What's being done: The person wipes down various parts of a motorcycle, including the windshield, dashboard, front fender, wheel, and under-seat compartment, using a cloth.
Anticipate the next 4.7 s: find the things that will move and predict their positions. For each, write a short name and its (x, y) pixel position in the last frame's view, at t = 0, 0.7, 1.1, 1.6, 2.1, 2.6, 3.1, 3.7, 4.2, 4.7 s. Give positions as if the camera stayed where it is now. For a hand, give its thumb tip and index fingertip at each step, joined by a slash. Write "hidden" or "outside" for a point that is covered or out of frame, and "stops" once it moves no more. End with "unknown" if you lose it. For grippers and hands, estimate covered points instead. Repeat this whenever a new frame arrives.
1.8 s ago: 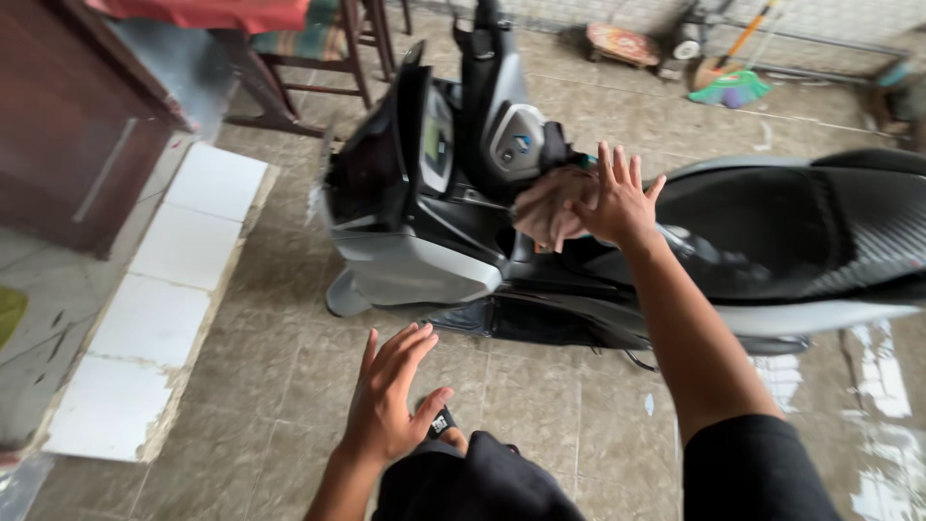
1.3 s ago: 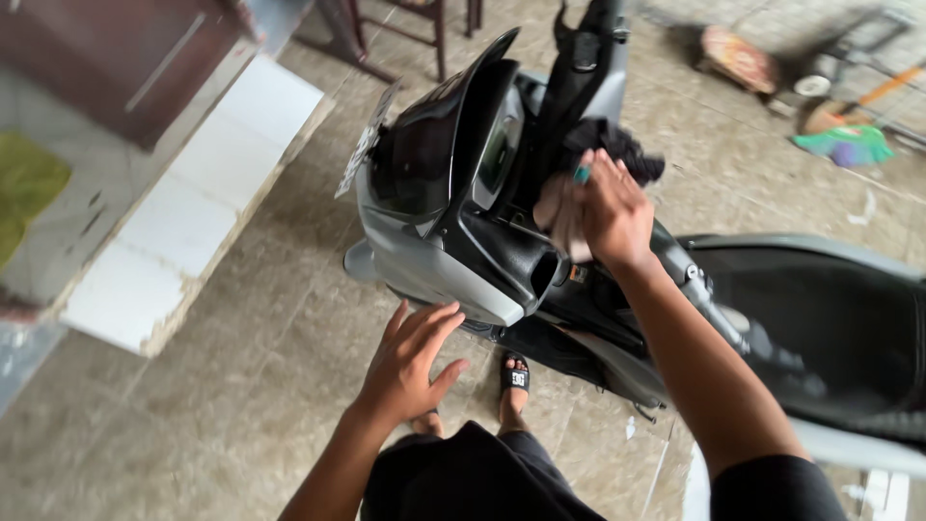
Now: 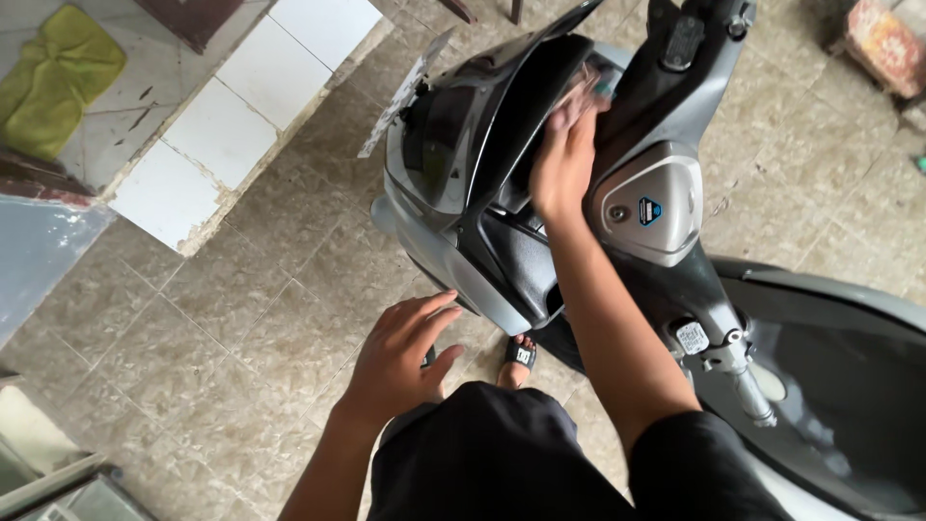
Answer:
black and pinkish-brown cloth with teal trim: (576, 98) (549, 319) (493, 276) (515, 268) (663, 189) (683, 203) (808, 320) (698, 429) (623, 502) (584, 446)
black scooter handlebar with silver center cover: (651, 205) (651, 205) (651, 205) (651, 205) (651, 205) (651, 205) (651, 205) (661, 190) (750, 258) (836, 317)
left hand: (458, 349)/(454, 312) (448, 366)/(449, 333) (450, 371)/(451, 337) (462, 362)/(470, 331) (534, 368)/(551, 338) (636, 396)/(643, 362) (751, 435)/(706, 379) (641, 406)/(654, 374) (583, 407)/(583, 398) (621, 447)/(614, 382)
right hand: (559, 110)/(572, 79) (537, 351)/(527, 317) (477, 310)/(483, 276) (508, 295)/(512, 261) (628, 250)/(623, 202) (669, 253)/(634, 234) (805, 311)/(791, 309) (701, 450)/(699, 403) (638, 519)/(627, 500) (591, 454)/(576, 423)

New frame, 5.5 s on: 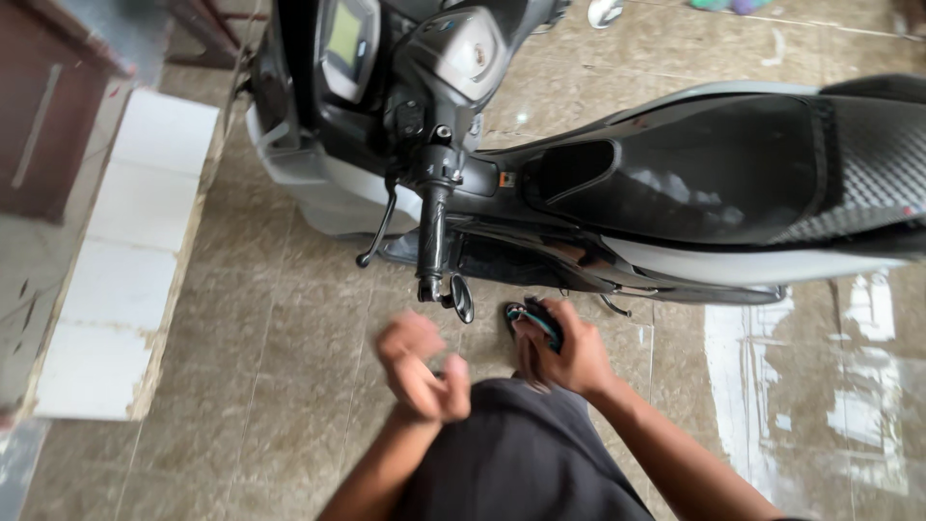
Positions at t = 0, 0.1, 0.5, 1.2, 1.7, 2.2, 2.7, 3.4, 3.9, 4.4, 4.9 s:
black and pinkish-brown cloth with teal trim: (534, 333) (540, 336) (582, 326) (723, 395) (769, 444) (776, 440) (779, 444) (724, 416) (706, 440) (603, 476) (330, 403)
left hand: (457, 354)/(427, 324) (526, 380)/(496, 339) (565, 303)/(575, 285) (716, 393)/(739, 344) (784, 471)/(800, 450) (767, 440)/(769, 436) (772, 420)/(777, 422) (706, 463)/(720, 412) (709, 429)/(708, 403) (581, 506)/(559, 447) (273, 409)/(312, 357)
right hand: (524, 337)/(530, 307) (540, 344)/(554, 300) (561, 372)/(574, 297) (706, 441)/(748, 379) (787, 445)/(810, 420) (795, 464)/(796, 458) (777, 466)/(772, 468) (745, 497)/(767, 475) (731, 447)/(723, 450) (669, 467)/(677, 438) (418, 343)/(383, 313)

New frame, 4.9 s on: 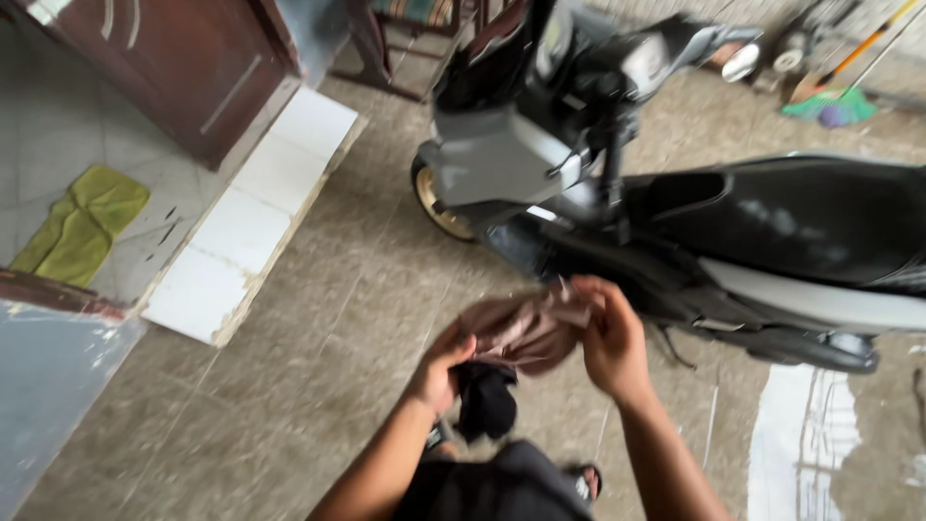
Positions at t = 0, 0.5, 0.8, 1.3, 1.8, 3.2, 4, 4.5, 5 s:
black and pinkish-brown cloth with teal trim: (509, 352) (365, 225) (351, 178) (353, 25) outside outside (520, 9) (524, 31) (545, 33)
left hand: (472, 339)/(492, 314) (321, 218)/(353, 209) (318, 159)/(331, 163) (333, 42)/(329, 21) outside outside outside outside outside/(479, 1)
right hand: (594, 321)/(580, 286) (423, 162)/(391, 177) (371, 154)/(368, 151) (366, 39)/(362, 20) outside outside (519, 11)/(530, 16) (519, 18)/(525, 45) (535, 39)/(561, 27)

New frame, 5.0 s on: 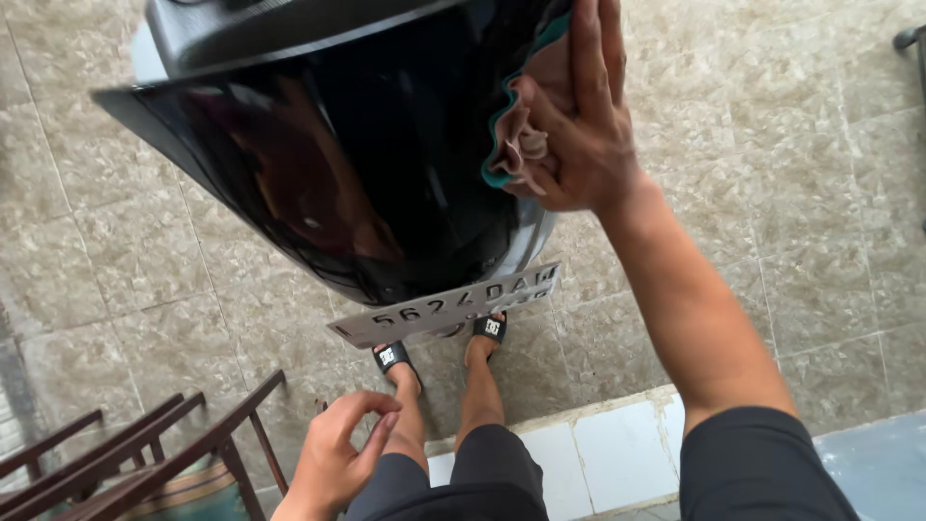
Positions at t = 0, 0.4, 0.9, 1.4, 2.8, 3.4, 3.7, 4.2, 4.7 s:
black and pinkish-brown cloth with teal trim: (527, 123) (544, 217) (450, 349) (320, 259) (434, 312) (450, 212) (331, 216) (525, 131) outside
left hand: (389, 418)/(387, 408) (394, 423)/(393, 415) (353, 499)/(352, 492) (353, 511)/(350, 503) (352, 503)/(346, 501) (331, 515)/(325, 515) (336, 504)/(329, 503) (342, 497)/(335, 495) (374, 468)/(369, 461)
right hand: (522, 154)/(523, 80) (508, 266)/(520, 238) (436, 341)/(444, 319) (358, 293)/(316, 273) (434, 317)/(389, 313) (392, 257)/(436, 210) (331, 255)/(283, 245) (469, 183)/(528, 147) (479, 32)/outside

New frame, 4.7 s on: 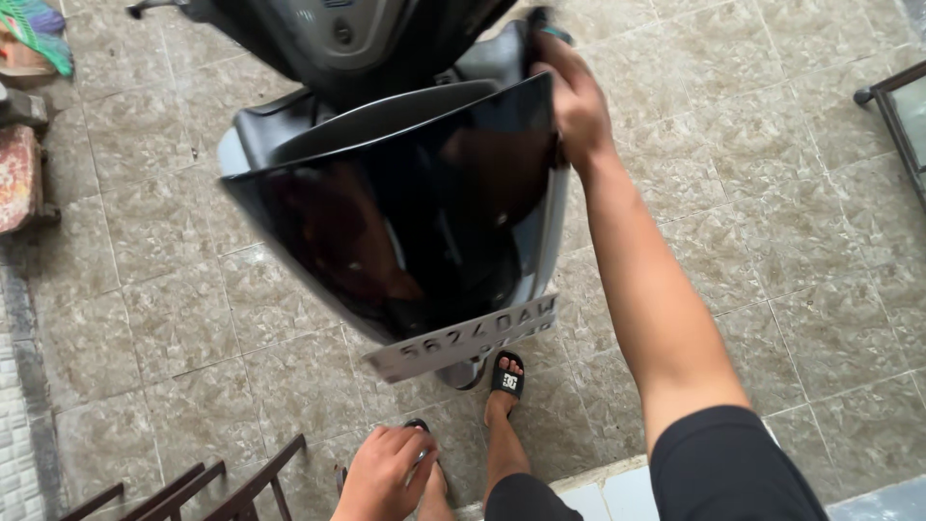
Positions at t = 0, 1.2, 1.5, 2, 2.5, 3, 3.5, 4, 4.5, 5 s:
black and pinkish-brown cloth with teal trim: (543, 36) (522, 84) outside (522, 36) outside (524, 7) (537, 245) (517, 288) (432, 338) (576, 213)
left hand: (432, 458)/(429, 449) (667, 239)/(658, 234) (654, 202)/(649, 196) (679, 175)/(677, 175) (675, 188)/(672, 187) (616, 281)/(614, 284) (581, 298)/(579, 301) (597, 313)/(596, 316) (601, 322)/(602, 326) (560, 319)/(561, 322)
right hand: (538, 66)/(540, 30) (530, 130)/(516, 103) (515, 7)/outside (513, 73)/(516, 27) outside (536, 105)/(526, 82) (537, 263)/(526, 248) (531, 299)/(521, 288) (464, 342)/(443, 336) (560, 227)/(558, 214)

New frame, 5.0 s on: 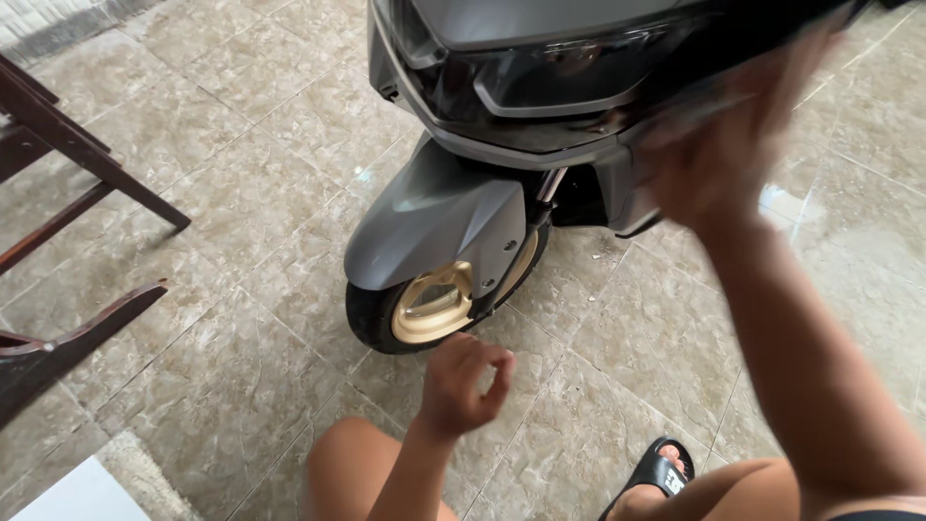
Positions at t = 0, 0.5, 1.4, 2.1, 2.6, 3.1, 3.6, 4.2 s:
black and pinkish-brown cloth with teal trim: (731, 80) (480, 194) (390, 217) (562, 205) (533, 191) (580, 156) (532, 217) (450, 325)
left hand: (507, 362)/(503, 367) (505, 358)/(499, 358) (461, 348)/(452, 348) (466, 365)/(455, 361) (486, 374)/(475, 366) (480, 384)/(467, 375) (491, 400)/(479, 387) (473, 424)/(461, 410)
right hand: (676, 89)/(696, 43) (493, 227)/(484, 196) (417, 257)/(398, 230) (584, 186)/(579, 168) (502, 209)/(539, 192) (581, 154)/(575, 141) (526, 232)/(521, 229) (458, 336)/(440, 331)

